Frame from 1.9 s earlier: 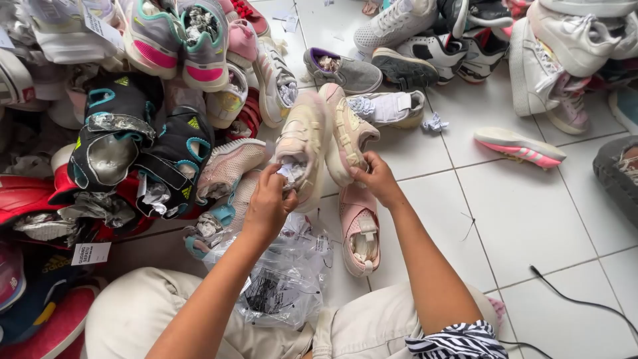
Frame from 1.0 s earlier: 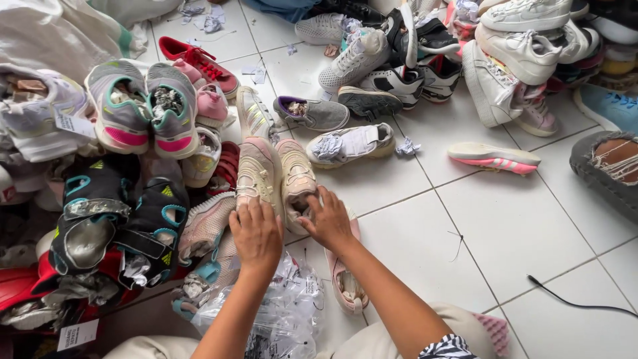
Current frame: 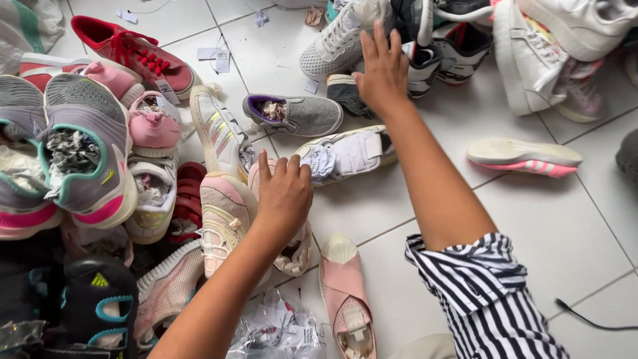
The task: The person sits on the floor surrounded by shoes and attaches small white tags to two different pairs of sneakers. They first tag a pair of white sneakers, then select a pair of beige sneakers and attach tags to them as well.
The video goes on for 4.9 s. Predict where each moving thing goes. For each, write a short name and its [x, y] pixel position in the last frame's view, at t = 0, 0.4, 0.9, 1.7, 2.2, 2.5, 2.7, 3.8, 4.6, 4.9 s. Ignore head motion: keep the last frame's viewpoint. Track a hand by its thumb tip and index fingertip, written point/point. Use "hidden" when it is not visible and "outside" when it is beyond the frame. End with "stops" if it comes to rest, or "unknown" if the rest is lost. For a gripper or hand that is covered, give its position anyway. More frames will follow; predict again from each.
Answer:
white perforated sneaker with plastic stuffing: [341, 42] [346, 45] [385, 87] [385, 98] [388, 114] [377, 280] outside outside outside outside
white perforated sneaker with paper stuffing: hidden hidden hidden [270, 18] [236, 337] outside outside outside stops
pink slip-on shoe: [346, 299] [346, 299] [346, 299] [346, 299] [346, 299] [346, 299] [346, 299] [346, 299] [371, 279] [393, 258]
left hand: [297, 182]/[301, 179] [311, 131]/[311, 129] unknown
right hand: [357, 74]/[364, 32] [372, 50]/[364, 49] [394, 110]/[395, 97] [391, 114]/[401, 95] [423, 120]/[428, 114] [412, 300]/[434, 306] outside outside [385, 343]/[396, 303] [391, 321]/[413, 291]

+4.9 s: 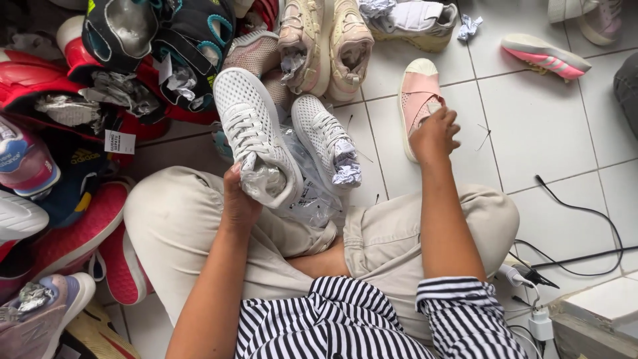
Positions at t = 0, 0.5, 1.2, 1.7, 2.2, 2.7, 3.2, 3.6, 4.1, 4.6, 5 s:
white perforated sneaker with plastic stuffing: [256, 137] [263, 145] [361, 149] [320, 139] [322, 132] [316, 135] [312, 136] [316, 129] stops
white perforated sneaker with paper stuffing: [326, 143] [332, 145] [386, 117] [368, 134] [366, 136] [363, 136] [361, 126] [365, 134] stops
clear plastic bag of tags: [307, 189] [307, 189] [307, 189] [307, 189] [307, 189] [307, 189] [307, 189] [272, 162] [278, 157] stops
left hand: [235, 159]/[254, 149] [244, 175]/[254, 151] [363, 149]/[352, 144] [332, 145]/[305, 141] [338, 155]/[303, 143] [335, 170]/[304, 145] [321, 173]/[312, 144] [261, 172]/[257, 168] [255, 160]/[256, 157] [252, 159]/[259, 151] [260, 159]/[258, 157]
right hand: [416, 134]/[440, 112] [353, 161]/[354, 144] [407, 139]/[409, 126] [382, 152]/[387, 140] [377, 177]/[384, 137] [362, 174]/[380, 123] [345, 161]/[346, 161] [307, 182]/[303, 184] [290, 182]/[294, 156] [289, 190]/[291, 151] [296, 177]/[288, 171]

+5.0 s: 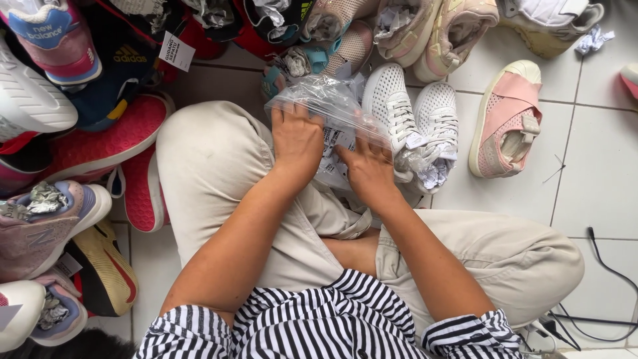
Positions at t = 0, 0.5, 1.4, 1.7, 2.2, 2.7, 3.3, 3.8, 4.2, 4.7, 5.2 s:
clear plastic bag of tags: [331, 125] [329, 128] [330, 133] stops
small white tag: hidden hidden [350, 142] [346, 148] [335, 156] [350, 152] [332, 132] [325, 125] [327, 124] [313, 113] [318, 113]
left hand: [316, 128]/[315, 125] [308, 127]/[312, 125] [325, 139]/[337, 130] [330, 141]/[329, 140] [324, 145]/[315, 155] [351, 147]/[344, 144] [324, 131]/[323, 141] [318, 126]/[320, 124] [318, 127]/[322, 125] [312, 110]/[313, 112] [321, 115]/[317, 116]
right hand: [348, 159]/[340, 149] [342, 180]/[340, 170] [358, 146]/[360, 131] [363, 144]/[360, 137] [352, 160]/[358, 157] [365, 148]/[358, 151] [356, 142]/[357, 127] [339, 123]/[339, 122] [361, 130]/[360, 128] [383, 146]/[379, 146] [378, 155]/[374, 152]

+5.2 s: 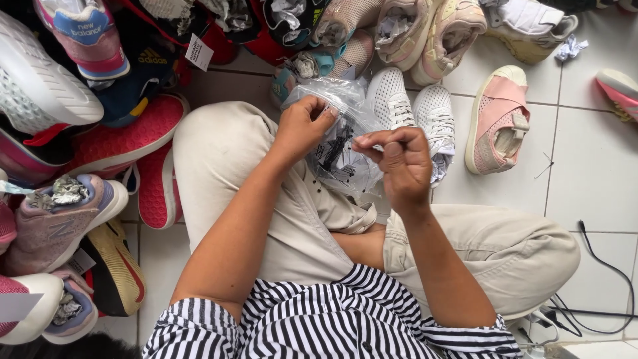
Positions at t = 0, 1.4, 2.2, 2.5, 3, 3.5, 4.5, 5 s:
clear plastic bag of tags: [337, 135] [334, 132] [338, 133] [336, 133] [337, 133] [339, 135] [341, 136] [333, 121]
small white tag: [330, 112] hidden [324, 101] [328, 107] [374, 113] [389, 106] [405, 112] [380, 117]
small white tag: hidden [330, 139] [330, 139] [330, 139] [330, 139] [330, 139] [311, 129] [302, 124]
left hand: [333, 113]/[329, 115] [324, 111]/[316, 108] [328, 105]/[329, 105] [335, 110]/[338, 110] [320, 117]/[324, 117] [313, 130]/[326, 110] [324, 120]/[317, 113] [319, 107]/[319, 108]
right hand: [393, 142]/[388, 141] [348, 154]/[347, 149] [361, 138]/[369, 123] [360, 136]/[364, 132] [387, 127]/[385, 126] [402, 124]/[399, 120] [419, 126]/[413, 123] [394, 129]/[389, 127]

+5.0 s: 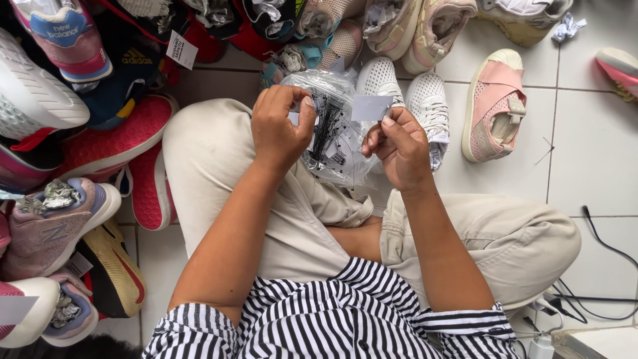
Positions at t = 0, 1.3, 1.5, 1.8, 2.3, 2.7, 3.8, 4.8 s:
small white tag: [372, 108] [358, 132] [361, 125] [357, 133] [384, 170] [377, 164] hidden hidden
thin black tag fastener: hidden hidden hidden [371, 146] [414, 167] [452, 150] [417, 142] hidden
left hand: [308, 100]/[309, 101] [353, 135]/[349, 124] [349, 132]/[348, 119] [342, 123]/[343, 112] [369, 156]/[373, 149] [376, 156]/[380, 150] [405, 132]/[410, 126] [403, 138]/[403, 137]
right hand: [386, 119]/[381, 117] [359, 135]/[358, 118] [360, 136]/[362, 118] [379, 150]/[380, 127] [425, 178]/[415, 162] [438, 157]/[424, 153] [422, 149]/[419, 145] [407, 143]/[406, 147]

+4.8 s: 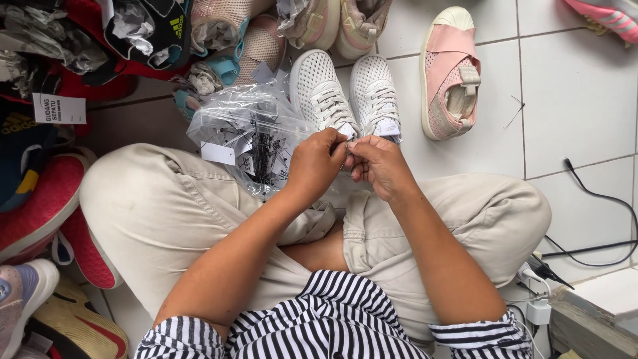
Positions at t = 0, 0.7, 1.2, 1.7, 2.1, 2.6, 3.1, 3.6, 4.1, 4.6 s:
left hand: [342, 142]/[343, 140] [342, 149]/[343, 148] [338, 147]/[340, 144] [335, 141]/[338, 137] [330, 147]/[327, 137] [328, 139]/[325, 129] [327, 137]/[326, 130] [325, 135]/[330, 133] [328, 137]/[333, 135] [327, 133]/[328, 131]
right hand: [351, 144]/[352, 147] [351, 143]/[361, 140] [361, 144]/[357, 140] [360, 151]/[357, 147] [367, 157]/[362, 156] [350, 136]/[347, 135] [348, 136]/[346, 133] [348, 137]/[343, 134] [350, 141]/[346, 141] [341, 134]/[341, 135]

